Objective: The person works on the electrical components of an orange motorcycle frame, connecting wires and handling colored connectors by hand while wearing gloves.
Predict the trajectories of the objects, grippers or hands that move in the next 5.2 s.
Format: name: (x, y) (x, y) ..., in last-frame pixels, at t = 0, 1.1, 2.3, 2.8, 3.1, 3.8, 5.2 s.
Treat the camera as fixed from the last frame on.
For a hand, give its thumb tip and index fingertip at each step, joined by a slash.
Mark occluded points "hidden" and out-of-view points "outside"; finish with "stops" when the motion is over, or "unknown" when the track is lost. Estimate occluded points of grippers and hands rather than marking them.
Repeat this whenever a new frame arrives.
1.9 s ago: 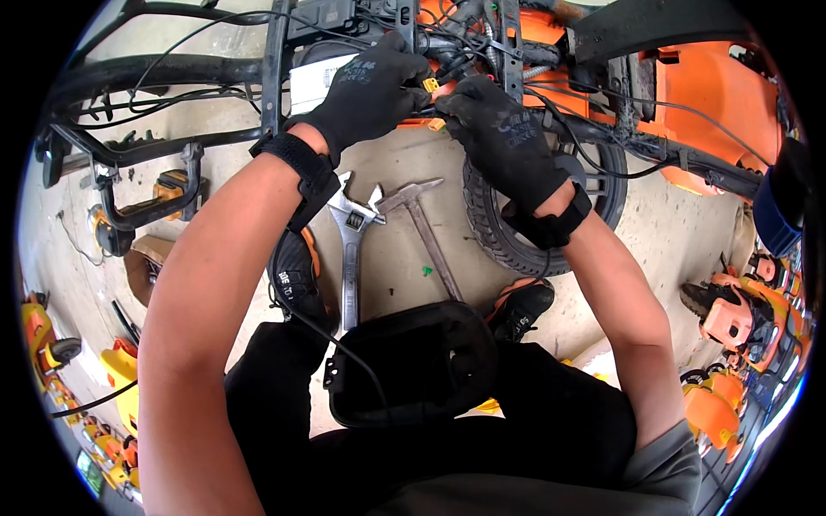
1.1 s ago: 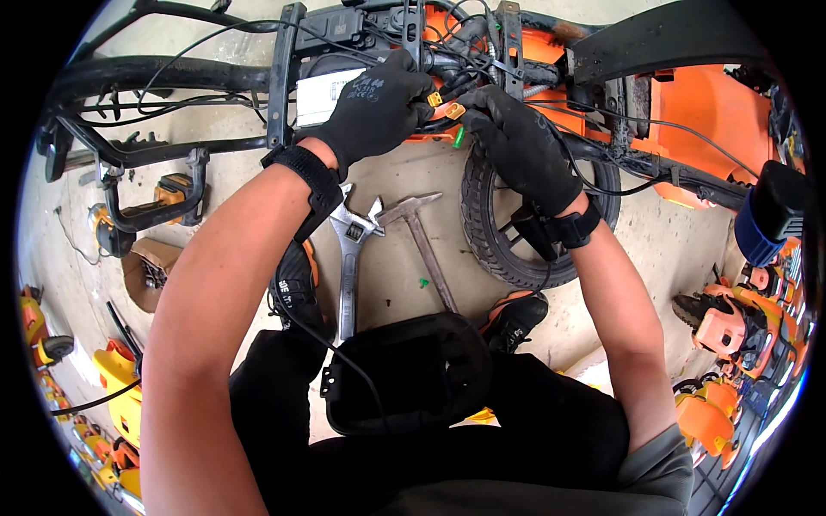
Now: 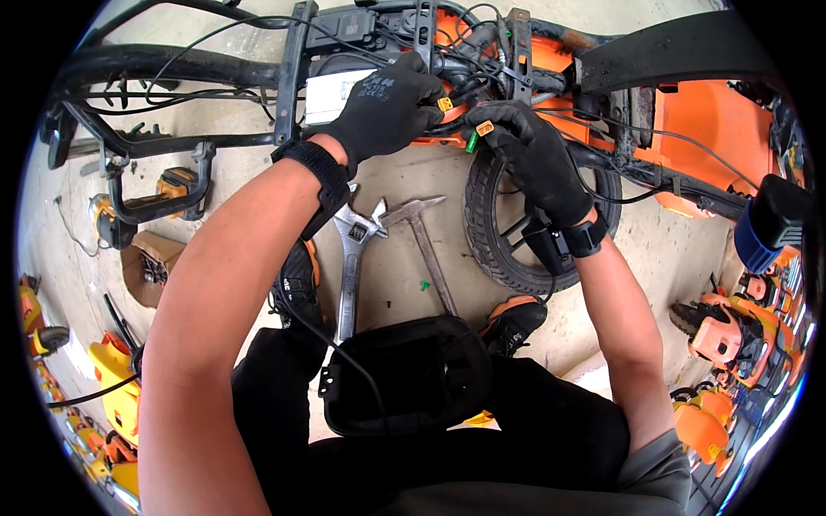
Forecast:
yellow power connector: (445, 104) (443, 104) (447, 111) (429, 111) (426, 107) (440, 108) (452, 113)
yellow power connector: (484, 128) (492, 83) (458, 115) (446, 114) (439, 112) (451, 114) (458, 115)
left hand: (433, 113)/(428, 96) (431, 113)/(437, 92) (434, 115)/(435, 97) (426, 118)/(425, 100) (432, 120)/(422, 101) (439, 117)/(429, 94) (453, 121)/(442, 105)
right hand: (490, 132)/(475, 116) (478, 104)/(481, 84) (471, 121)/(486, 120) (463, 126)/(468, 119) (456, 122)/(459, 111) (463, 118)/(468, 109) (471, 112)/(475, 109)

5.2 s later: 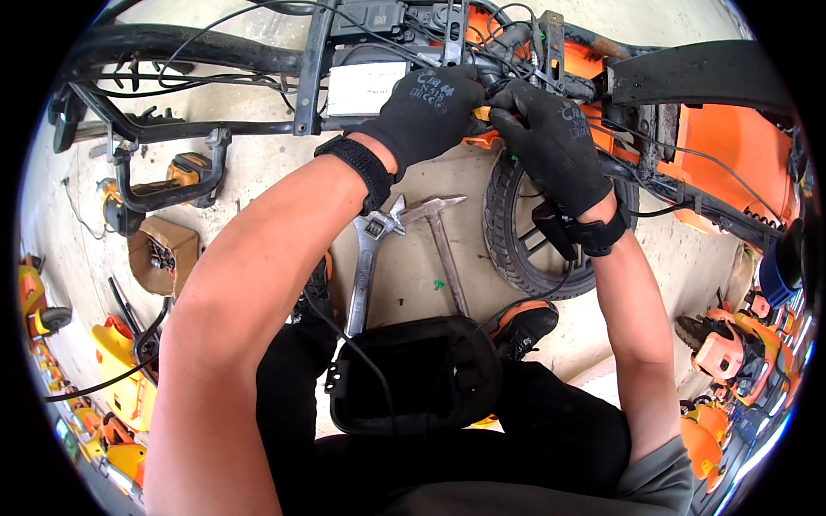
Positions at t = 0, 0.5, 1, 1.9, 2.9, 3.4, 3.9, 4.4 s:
yellow power connector: (487, 115) (486, 113) (483, 115) (482, 120) (479, 96) stops
left hand: (481, 120)/(471, 103) (474, 114)/(474, 102) (464, 109)/(465, 98) (471, 119)/(477, 107) (394, 131)/(414, 102) (413, 94)/(435, 69) (414, 99)/(457, 51) (408, 99)/(453, 44)
right hand: (502, 114)/(506, 110) (497, 115)/(501, 108) (499, 118)/(500, 107) (498, 117)/(500, 111) (510, 93)/(512, 81) (521, 128)/(529, 112) (488, 150)/(484, 122) (491, 145)/(488, 122)

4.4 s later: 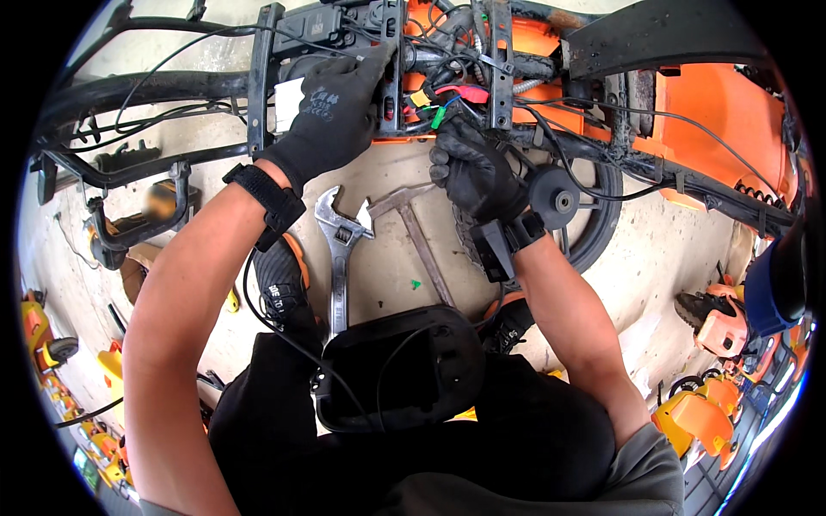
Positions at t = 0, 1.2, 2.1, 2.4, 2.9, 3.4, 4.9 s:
green wire connector: (438, 117) (437, 117) (465, 108) (477, 104) hidden hidden (440, 116)
left hand: (357, 102)/(393, 40) (399, 128)/(418, 112) (417, 117)/(416, 111) (413, 118)/(429, 96) (407, 120)/(437, 101) (425, 104)/(433, 90) (360, 107)/(368, 86)
right hand: (447, 139)/(443, 115) (453, 140)/(438, 120) (452, 136)/(453, 116) (474, 110)/(474, 95) (462, 92)/(450, 80) (469, 84)/(461, 75) (466, 110)/(446, 94)

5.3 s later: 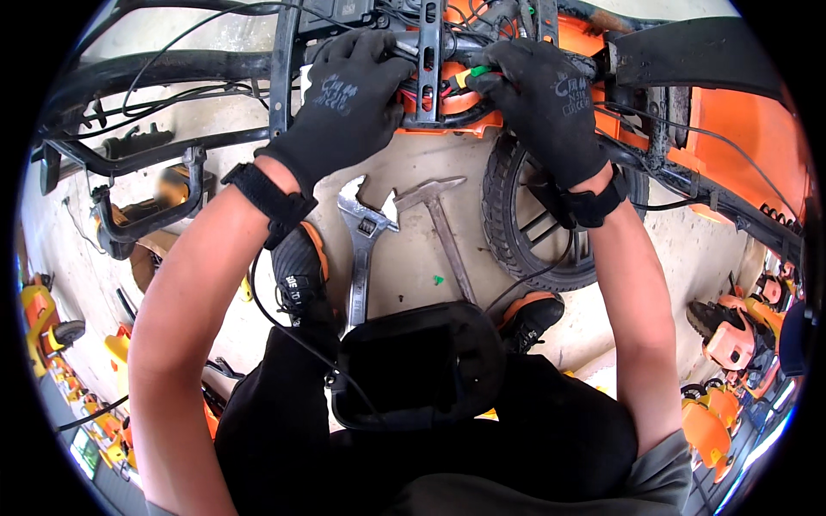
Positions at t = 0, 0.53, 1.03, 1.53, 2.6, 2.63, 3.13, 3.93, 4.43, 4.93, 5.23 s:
green wire connector: (480, 71) (497, 82) (472, 78) stops
green wire connector: hidden hidden hidden hidden hidden hidden (413, 23) (394, 104) hidden hidden hidden
left hand: (388, 98)/(407, 63) (395, 83)/(402, 69) (393, 93)/(404, 75) (392, 68)/(398, 65) (396, 74)/(374, 68) (398, 71)/(376, 65) (382, 44)/(392, 38) (375, 101)/(390, 84) (378, 106)/(387, 94) (394, 104)/(402, 92) (395, 112)/(407, 94)
right hand: (481, 81)/(484, 55) (486, 88)/(491, 70) (470, 155)/(469, 138) (453, 110)/(449, 118) (475, 126)/(463, 115) (476, 126)/(463, 116) (480, 130)/(465, 120) (465, 128)/(458, 113) (456, 128)/(448, 123) (444, 123)/(442, 137) (452, 118)/(442, 127)

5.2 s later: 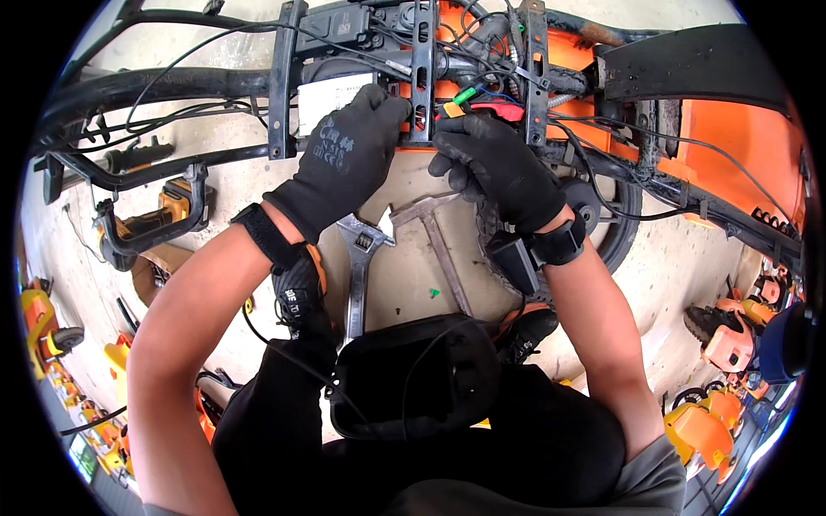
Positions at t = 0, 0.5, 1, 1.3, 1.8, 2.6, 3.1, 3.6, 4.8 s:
thin black cable with plug: hidden hidden hidden hidden hidden (445, 138) (420, 143) (444, 149) (445, 136)
left hand: (390, 131)/(401, 113) (391, 123)/(395, 111) (392, 129)/(394, 125) (391, 127)/(392, 126) (395, 130)/(395, 129) (392, 133)/(397, 128) (395, 144)/(396, 144) (426, 150)/(421, 147) (426, 133)/(429, 133)
right hand: (445, 137)/(435, 145) (435, 146)/(430, 153) (443, 142)/(433, 149) (438, 145)/(437, 161) (430, 158)/(434, 152) (437, 149)/(437, 160) (424, 150)/(427, 168) (458, 164)/(462, 147) (431, 156)/(436, 156)

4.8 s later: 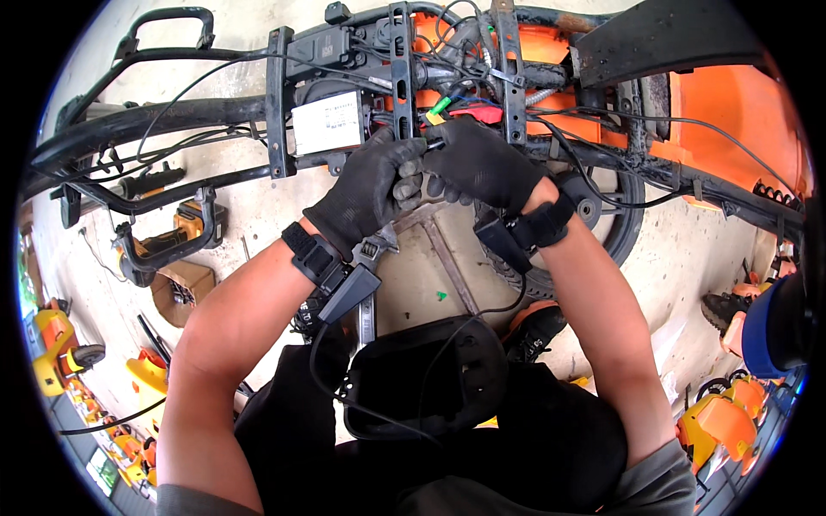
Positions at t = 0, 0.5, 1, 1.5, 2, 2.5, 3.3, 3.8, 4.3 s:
green wire connector: (441, 104) (441, 104) (441, 104) (441, 104) (441, 104) (441, 104) (441, 104) (441, 104) (442, 125)
green wire connector: hidden hidden hidden hidden hidden hidden hidden (426, 125) (429, 103)
left hand: (416, 142)/(419, 141) (424, 142)/(414, 149) (415, 151)/(410, 146) (416, 141)/(415, 158) (419, 176)/(410, 156) (361, 173)/(366, 124) (386, 160)/(401, 120) (421, 133)/(426, 117) (427, 113)/(431, 98)
right hand: (422, 163)/(429, 163) (430, 154)/(435, 146) (430, 147)/(429, 150) (430, 153)/(434, 149) (431, 141)/(429, 148) (459, 131)/(446, 139) (460, 145)/(467, 140) (452, 132)/(451, 118) (468, 127)/(455, 110)

